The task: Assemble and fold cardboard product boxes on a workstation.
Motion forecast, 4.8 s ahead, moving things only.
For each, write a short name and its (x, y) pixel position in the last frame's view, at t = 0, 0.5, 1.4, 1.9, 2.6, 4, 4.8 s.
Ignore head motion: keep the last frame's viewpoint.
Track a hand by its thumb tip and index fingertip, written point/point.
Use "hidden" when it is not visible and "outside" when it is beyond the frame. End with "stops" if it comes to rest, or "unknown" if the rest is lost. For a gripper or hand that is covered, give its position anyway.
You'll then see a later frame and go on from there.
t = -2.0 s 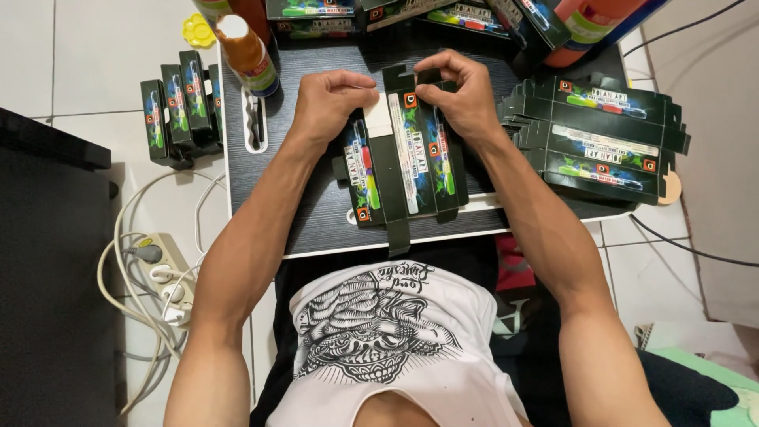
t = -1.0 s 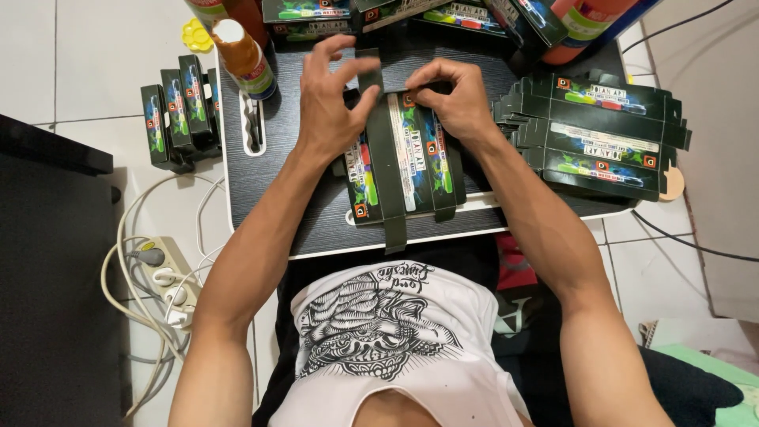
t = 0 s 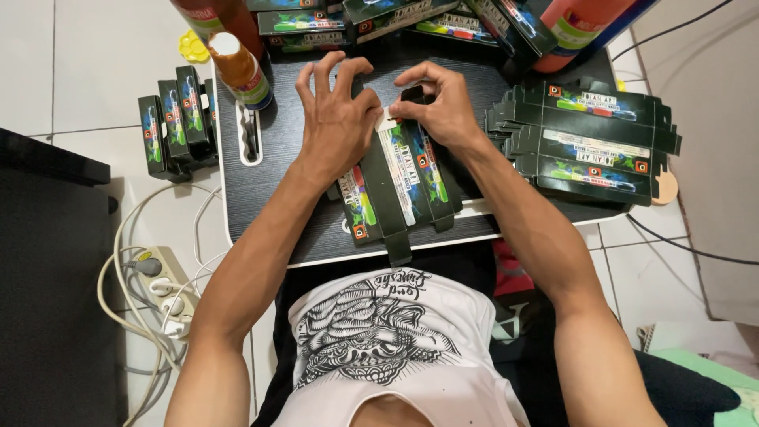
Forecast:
dark green printed cardboard box: (394, 173) (388, 166) (414, 122) (423, 86) (396, 173) (407, 186) (413, 172)
left hand: (377, 107)/(368, 113) (377, 96)/(364, 98) (367, 75)/(316, 26) (352, 76)/(349, 83) (370, 103)/(348, 91) (385, 131)/(386, 118) (398, 109)/(395, 122)
right hand: (385, 112)/(396, 87) (401, 84)/(400, 92) (446, 69)/(458, 56) (577, 23)/(482, 31) (413, 134)/(412, 131) (403, 136)/(407, 136) (412, 98)/(419, 101)

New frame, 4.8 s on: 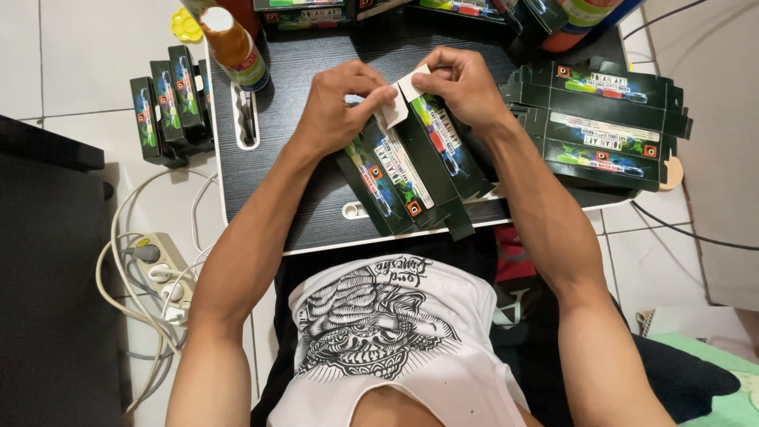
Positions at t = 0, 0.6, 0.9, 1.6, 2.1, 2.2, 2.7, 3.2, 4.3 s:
left hand: (397, 90)/(394, 104) (390, 84)/(389, 96) (387, 98)/(376, 73) (381, 91)/(377, 75) (392, 103)/(385, 92) (397, 101)/(393, 100) (388, 100)/(378, 108) (390, 106)/(383, 115) (373, 101)/(367, 95)
right hand: (412, 79)/(419, 81) (410, 76)/(415, 76) (428, 57)/(425, 64) (419, 95)/(408, 87) (411, 100)/(413, 87) (414, 102)/(417, 86) (410, 97)/(416, 84) (408, 105)/(415, 88) (415, 94)/(422, 78)

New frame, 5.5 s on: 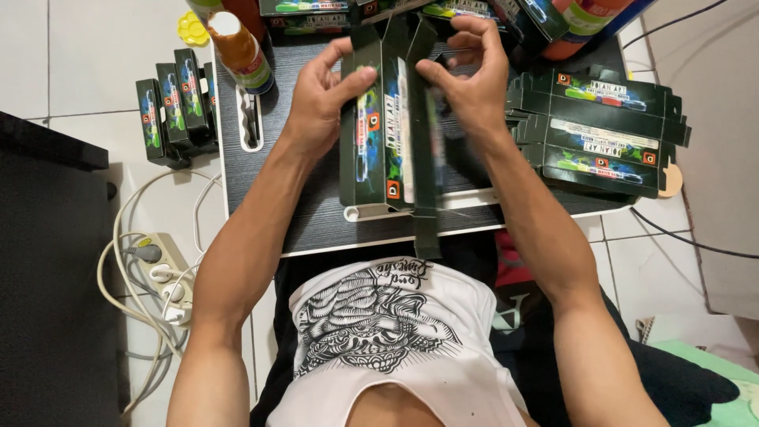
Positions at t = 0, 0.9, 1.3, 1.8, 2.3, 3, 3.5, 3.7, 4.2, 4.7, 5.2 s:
dark green printed cardboard box: (391, 128) (413, 93) (422, 79) (440, 79) (433, 96) (422, 123) (421, 132) (421, 117) (388, 83) (386, 92) (383, 98)
left hand: (375, 76)/(369, 51) (388, 94)/(377, 69) (384, 110)/(405, 78) (391, 123)/(411, 118) (412, 139)/(406, 95) (374, 96)/(378, 36) (388, 81)/(385, 41) (367, 78)/(367, 37) (391, 125)/(369, 93) (385, 121)/(373, 94) (392, 129)/(383, 94)
right hand: (420, 64)/(452, 25) (454, 80)/(440, 43) (462, 69)/(466, 23) (485, 40)/(490, 21) (465, 58)/(471, 24) (436, 75)/(438, 57) (423, 59)/(427, 57) (420, 34)/(421, 31) (426, 86)/(419, 85) (430, 91)/(414, 100) (427, 94)/(400, 103)

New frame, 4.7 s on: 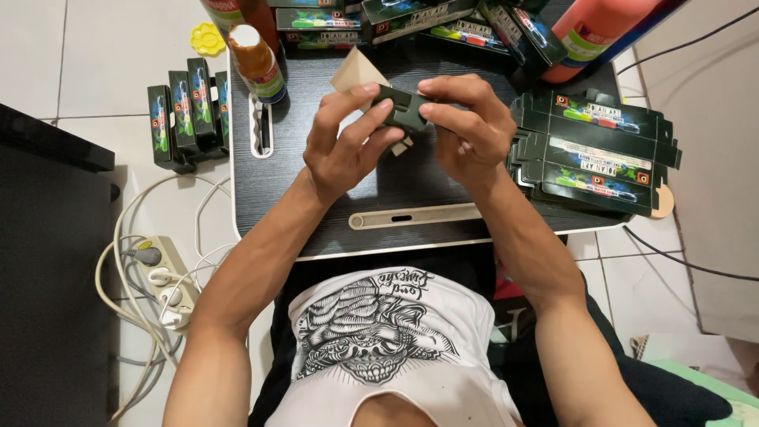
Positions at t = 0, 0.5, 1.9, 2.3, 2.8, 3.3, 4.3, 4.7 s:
dark green printed cardboard box: (397, 104) (394, 110) (424, 119) (440, 98) (422, 64) (411, 63) stops
left hand: (395, 131)/(385, 106) (402, 139)/(394, 106) (420, 141)/(408, 122) (435, 143)/(411, 118) (412, 124)/(377, 103) (401, 112)/(371, 98) (398, 111)/(371, 98) (394, 112)/(374, 111)
right hand: (439, 105)/(424, 113) (436, 108)/(410, 115) (455, 76)/(455, 72) (452, 97)/(446, 98) (422, 116)/(447, 113) (395, 100)/(399, 100) (387, 102)/(389, 104) (391, 99)/(385, 100)

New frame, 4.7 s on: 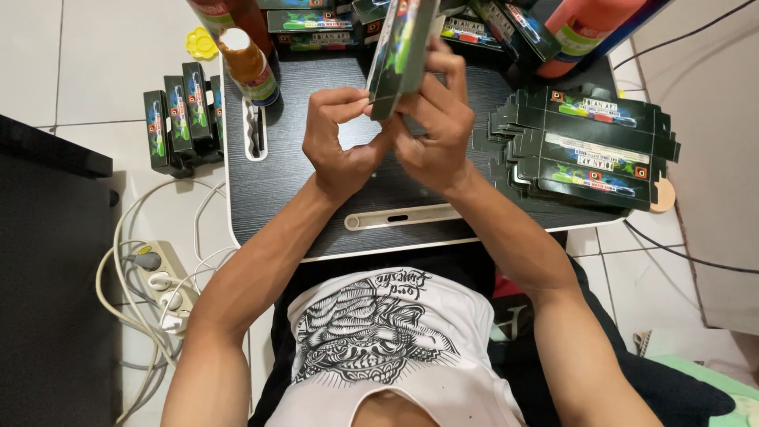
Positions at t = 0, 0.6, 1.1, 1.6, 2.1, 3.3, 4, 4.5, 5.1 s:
dark green printed cardboard box: (401, 57) (463, 86) (404, 102) (400, 112) (397, 117) (390, 118) (393, 113) (399, 114) (415, 117)
left hand: (386, 108)/(366, 107) (441, 208)/(428, 115) (413, 131)/(386, 84) (421, 181)/(382, 87) (372, 105)/(372, 105) (368, 97)/(361, 94) (384, 102)/(377, 80) (383, 102)/(382, 90) (403, 136)/(383, 122)
right hand: (382, 94)/(376, 95) (504, 14)/(489, 19) (405, 85)/(420, 62) (400, 95)/(412, 84) (397, 95)/(396, 86) (410, 113)/(399, 121) (399, 118)/(416, 100) (407, 112)/(401, 96) (463, 127)/(437, 103)

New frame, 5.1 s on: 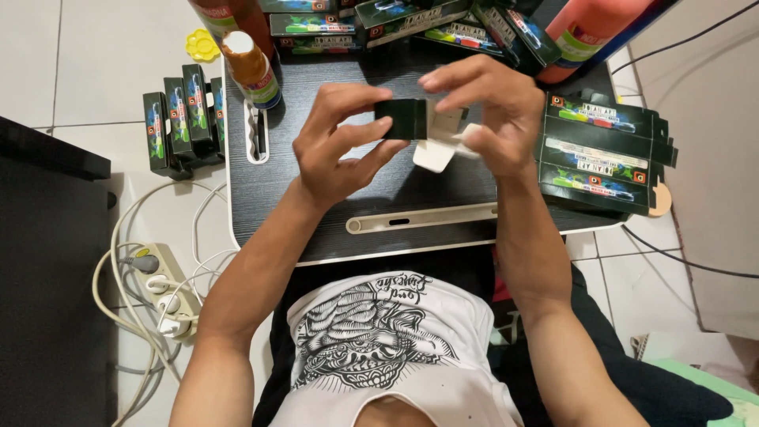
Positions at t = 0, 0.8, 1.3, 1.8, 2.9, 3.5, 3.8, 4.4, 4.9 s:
dark green printed cardboard box: (417, 122) (414, 48) (403, 47) (388, 48) (414, 48) (408, 45) (407, 42) (378, 54) (408, 87)
left hand: (405, 140)/(386, 127) (394, 118)/(380, 114) (388, 111)/(373, 107) (383, 109)/(377, 110) (375, 97)/(378, 79) (373, 92)/(378, 71) (374, 92)/(377, 65) (362, 83)/(353, 55) (350, 80)/(345, 81)
right hand: (465, 133)/(439, 109) (401, 128)/(419, 132) (396, 112)/(397, 103) (385, 113)/(393, 100) (405, 100)/(410, 115) (400, 102)/(404, 104) (398, 118)/(403, 100) (422, 87)/(450, 50) (466, 97)/(466, 77)

